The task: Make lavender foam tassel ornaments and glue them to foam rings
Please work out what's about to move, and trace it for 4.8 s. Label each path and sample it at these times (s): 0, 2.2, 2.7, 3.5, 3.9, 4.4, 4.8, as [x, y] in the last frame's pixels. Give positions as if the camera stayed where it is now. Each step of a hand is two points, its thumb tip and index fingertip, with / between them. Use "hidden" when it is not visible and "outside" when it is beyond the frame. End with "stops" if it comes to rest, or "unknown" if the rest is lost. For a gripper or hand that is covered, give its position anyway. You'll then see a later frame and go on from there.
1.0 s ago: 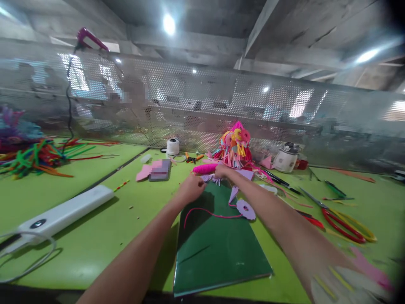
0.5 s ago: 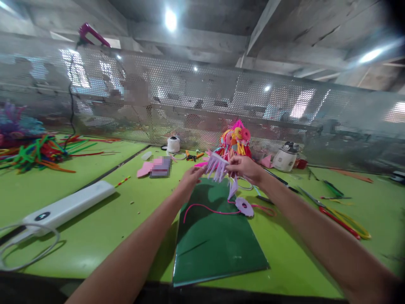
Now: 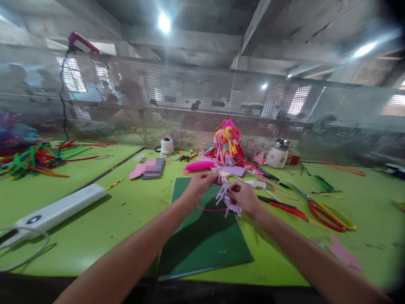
lavender fringed foam strip: [227, 197] [218, 210] [224, 208] [229, 210] stops
lavender foam ring with pink string and tassel: [235, 207] [229, 194] stops
left hand: [218, 170]/[221, 178] [178, 148]/[178, 150] [229, 191]/[226, 194] [230, 196]/[232, 200] stops
right hand: [223, 189]/[231, 192] [225, 201]/[227, 209] [228, 197]/[230, 201] [233, 193]/[232, 197] [232, 193]/[231, 198] [232, 195]/[230, 199] [232, 194]/[227, 198]

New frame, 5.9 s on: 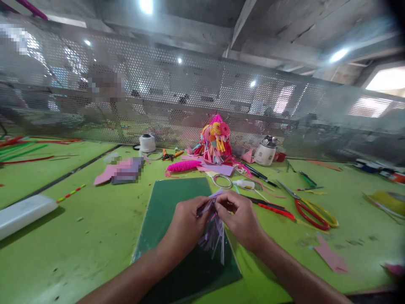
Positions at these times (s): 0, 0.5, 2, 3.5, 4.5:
lavender fringed foam strip: [214, 227] [214, 226] [218, 220] [221, 232] [215, 223]
left hand: [212, 206]/[217, 208] [212, 208]/[215, 209] [212, 209]/[217, 203] [214, 213]/[212, 218] [215, 210]/[217, 211]
right hand: [217, 206]/[215, 209] [216, 204]/[214, 208] [221, 200]/[221, 203] [217, 208]/[214, 211] [217, 208]/[220, 215]

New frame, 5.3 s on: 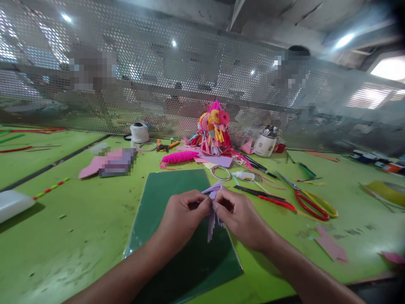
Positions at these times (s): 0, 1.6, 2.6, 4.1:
lavender fringed foam strip: [213, 215] [213, 214] [201, 239] [193, 261]
lavender foam ring with pink string and tassel: [214, 191] [213, 191] [220, 210] [218, 204]
left hand: [213, 200]/[214, 211] [211, 198]/[213, 206] [208, 204]/[207, 208] [207, 219]/[206, 224]
right hand: [214, 206]/[219, 214] [215, 203]/[215, 213] outside/[346, 294] [220, 278]/[209, 272]

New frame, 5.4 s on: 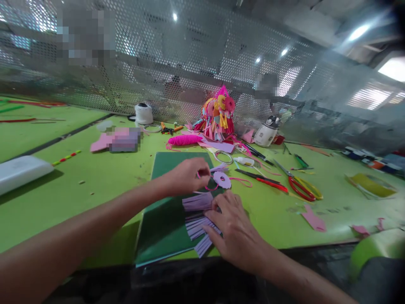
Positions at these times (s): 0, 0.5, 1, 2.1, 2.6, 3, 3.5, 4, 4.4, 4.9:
lavender fringed foam strip: [201, 220] [211, 216] [208, 219] [207, 215] [211, 215] [215, 213] [213, 214] stops
lavender foam ring with pink string and tassel: [222, 179] [219, 174] [222, 180] [224, 180] [227, 178] [230, 177] [224, 179] [229, 183] [230, 188] [230, 189]
left hand: [208, 181]/[208, 184] [207, 230]/[205, 226] [209, 220]/[206, 216] [203, 183]/[193, 196] [208, 202]/[207, 213] [209, 206]/[211, 211] [206, 206]/[211, 209] [205, 205]/[209, 212] [204, 201]/[207, 210] [203, 198]/[203, 210]
right hand: [207, 226]/[207, 222] [220, 189]/[216, 188] [218, 180]/[216, 180] [221, 192]/[215, 189] [238, 173]/[231, 174] [249, 172]/[244, 171] [231, 190]/[224, 185] [232, 197]/[228, 192] [234, 201]/[230, 195] [236, 202]/[229, 195]

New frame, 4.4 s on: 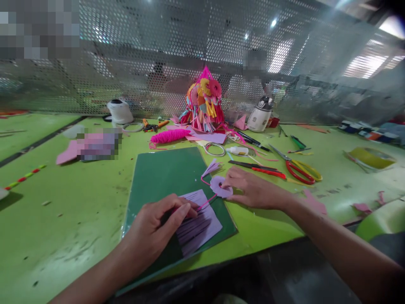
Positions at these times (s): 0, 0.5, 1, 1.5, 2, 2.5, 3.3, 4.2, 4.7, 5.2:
lavender fringed foam strip: [198, 222] [198, 224] [199, 225] [200, 224] [199, 223] [200, 221] [206, 218] [205, 225] stops
lavender foam ring with pink string and tassel: [221, 187] [221, 189] [216, 185] [215, 177] [213, 168] [223, 195] [213, 172] [221, 191] stops
left hand: [189, 209]/[195, 217] [187, 206]/[190, 219] [191, 210]/[189, 220] [191, 215]/[189, 221] [193, 223]/[191, 233] [192, 223]/[190, 232] [208, 236]/[204, 226] [198, 234]/[197, 232] [196, 234]/[191, 242] [198, 236]/[195, 239]
right hand: [228, 200]/[222, 193] [228, 202]/[221, 194] [219, 208]/[212, 209] [200, 193]/[200, 194] [201, 190]/[202, 194] [201, 190]/[193, 192] [209, 194]/[199, 198] [222, 235]/[208, 229] [223, 230]/[211, 226] [236, 238]/[210, 228]

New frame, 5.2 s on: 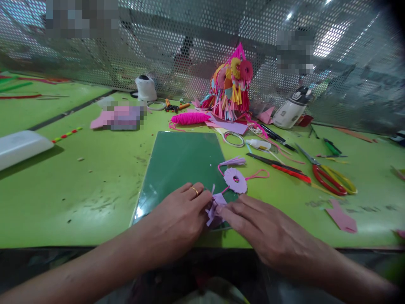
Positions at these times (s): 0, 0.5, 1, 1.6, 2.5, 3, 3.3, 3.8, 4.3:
lavender fringed foam strip: [216, 209] [217, 212] [209, 216] [215, 216] [211, 210] [212, 204] [213, 202] [211, 196] [214, 197]
lavender foam ring with pink string and tassel: [235, 180] [235, 180] [235, 180] [235, 180] [235, 177] [238, 182] [239, 183] [235, 181] [238, 188]
left hand: [206, 217]/[203, 219] [207, 215]/[207, 215] [180, 193]/[188, 197] [218, 195]/[214, 197] [220, 193]/[220, 180] [227, 185]/[220, 190] [229, 187]/[222, 191] [232, 182]/[224, 185] [233, 184]/[225, 190]
right hand: [247, 228]/[221, 212] [247, 228]/[229, 217] [250, 237]/[231, 228] [251, 252]/[233, 235] [229, 192]/[225, 192] [228, 184]/[228, 185] [231, 182]/[227, 181] [253, 222]/[233, 199] [231, 179]/[226, 179]

